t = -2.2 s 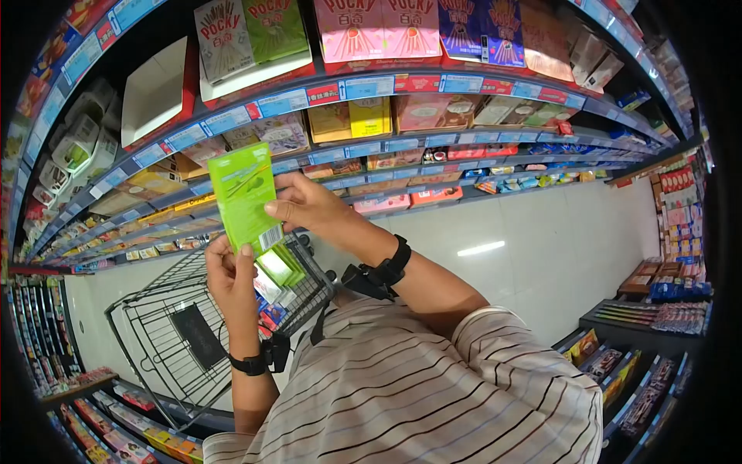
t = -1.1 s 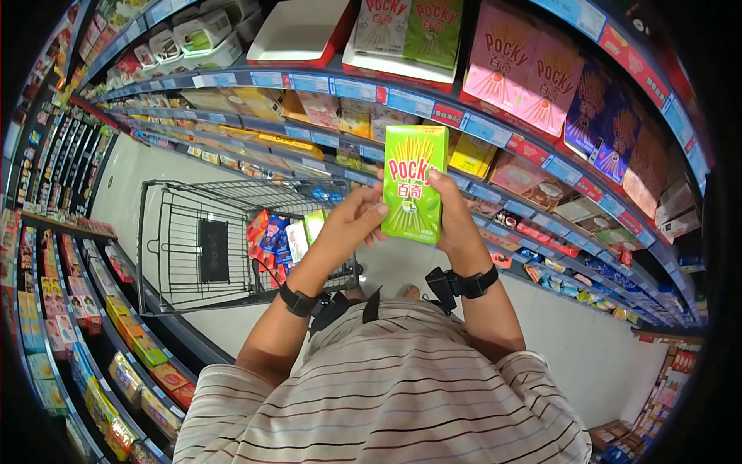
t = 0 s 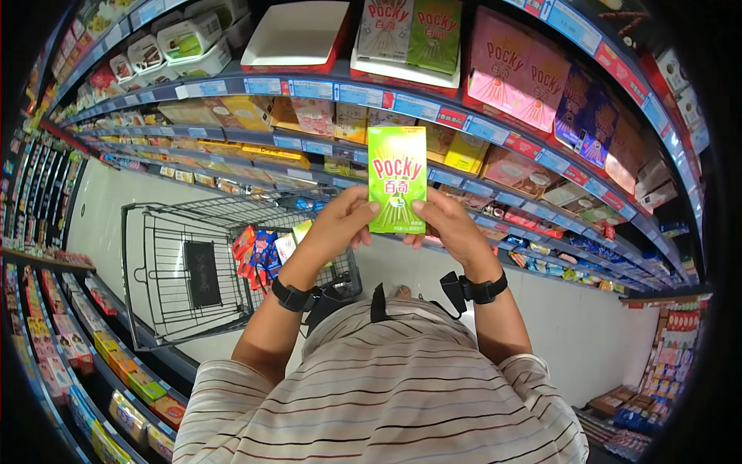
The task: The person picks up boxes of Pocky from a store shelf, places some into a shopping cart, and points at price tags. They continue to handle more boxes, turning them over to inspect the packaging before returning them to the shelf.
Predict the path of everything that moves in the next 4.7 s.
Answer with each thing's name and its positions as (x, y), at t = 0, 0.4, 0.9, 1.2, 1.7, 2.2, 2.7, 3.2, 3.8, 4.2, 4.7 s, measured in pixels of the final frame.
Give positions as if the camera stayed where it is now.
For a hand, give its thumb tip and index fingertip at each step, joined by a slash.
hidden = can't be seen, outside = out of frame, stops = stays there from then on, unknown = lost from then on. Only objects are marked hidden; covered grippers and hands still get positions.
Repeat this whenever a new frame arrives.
green Pocky box: (398, 180) (372, 154) (382, 50) (413, 36) (429, 40) (434, 44) (436, 38) stops
left hand: (376, 206)/(379, 202) (350, 181)/(354, 178) (366, 68)/(360, 73) (403, 45)/(392, 53) (414, 49)/(399, 60) (424, 75)/(400, 60) (431, 68)/(400, 60) (429, 73)/(402, 64) (429, 67)/(399, 60) (400, 61)/(382, 63) (400, 60)/(378, 63)
right hand: (416, 202)/(401, 201) (408, 196)/(395, 195) (432, 183)/(419, 180) (457, 153)/(449, 137) (456, 124)/(463, 95) (447, 120)/(454, 90) (438, 105)/(445, 83) (440, 99)/(443, 79) (440, 100)/(445, 84) (428, 93)/(436, 81) (421, 84)/(434, 81)

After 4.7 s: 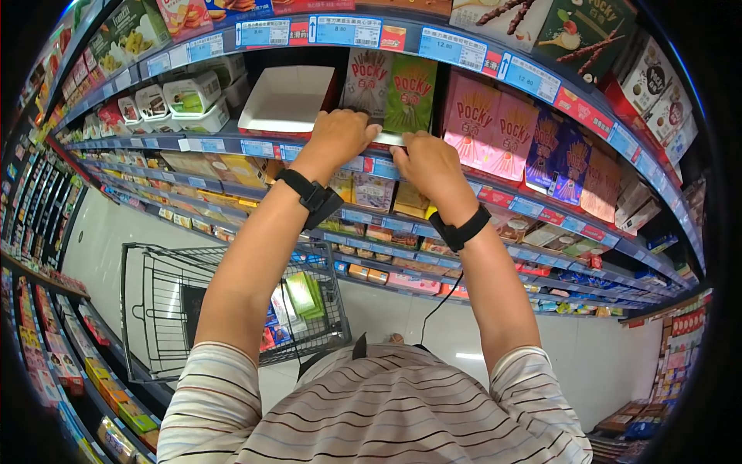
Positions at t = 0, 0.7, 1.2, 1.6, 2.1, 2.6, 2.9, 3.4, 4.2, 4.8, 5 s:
white Pocky box: (283, 303) (283, 303) (283, 303) (279, 301) (281, 302) (253, 279) (247, 275) (270, 252) (270, 239) (296, 240) (299, 242)
left hand: (378, 127)/(359, 129) (332, 150)/(326, 133) (254, 297)/(255, 305) (291, 313)/(277, 315) (300, 317)/(281, 316) (262, 303)/(262, 296) (258, 311)/(251, 288) (255, 279)/(260, 264) (278, 280)/(263, 256) (274, 267)/(289, 267) (275, 268)/(296, 266)
right hand: (396, 150)/(409, 145) (395, 168)/(393, 155) (329, 267)/(328, 267) (330, 280)/(328, 280) (325, 279)/(326, 276) (284, 278)/(288, 275) (256, 287)/(263, 274) (269, 261)/(271, 253) (270, 251)/(273, 242) (311, 230)/(294, 235) (306, 231)/(293, 237)

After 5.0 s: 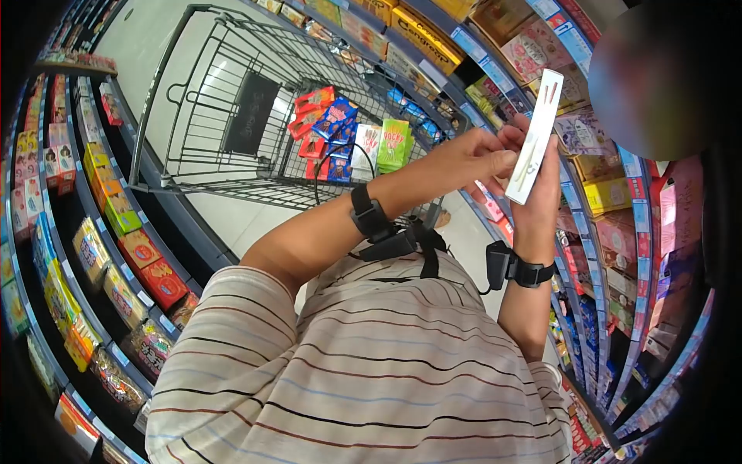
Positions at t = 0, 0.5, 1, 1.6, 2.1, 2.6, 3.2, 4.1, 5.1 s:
white Pocky box: (534, 137) (518, 131) (634, 106) (660, 74) (647, 71) (654, 86) stops
green Pocky box: (394, 143) (394, 143) (394, 143) (394, 143) (394, 143) (394, 143) (394, 143) (394, 137) (464, 130)
left hand: (513, 155)/(508, 157) (513, 146)/(511, 150) (638, 113)/(621, 111) unknown
right hand: (554, 137)/(520, 120) (545, 147)/(520, 137) (656, 162)/(641, 142) (668, 167)/(677, 158) (660, 146)/(667, 136) (658, 143)/(663, 134) (646, 172)/(646, 161) (479, 197)/(474, 191) (498, 158)/(483, 154)

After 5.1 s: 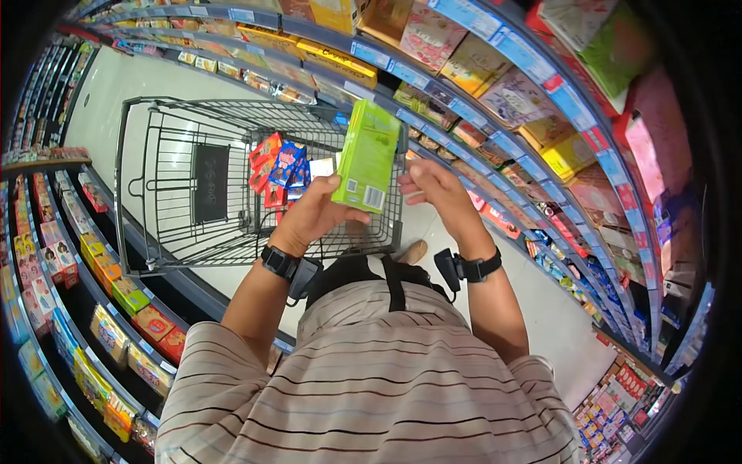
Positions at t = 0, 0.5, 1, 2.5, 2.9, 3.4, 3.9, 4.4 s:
green Pocky box: (368, 157) (482, 158) (554, 181) (577, 210) (570, 217) (564, 212) (574, 210) (573, 207)
left hand: (337, 174)/(370, 170) (422, 178)/(442, 159) (561, 269)/(541, 174) (560, 249)/(554, 222) (571, 244)/(561, 234) (571, 231)/(561, 236) (580, 223)/(568, 234) (575, 211)/(567, 224)
right hand: (416, 169)/(405, 168) (530, 172)/(507, 161) (592, 228)/(574, 210) (615, 243)/(591, 225) (611, 229)/(585, 221) (609, 217)/(582, 192) (616, 218)/(588, 194) (616, 210)/(585, 197)

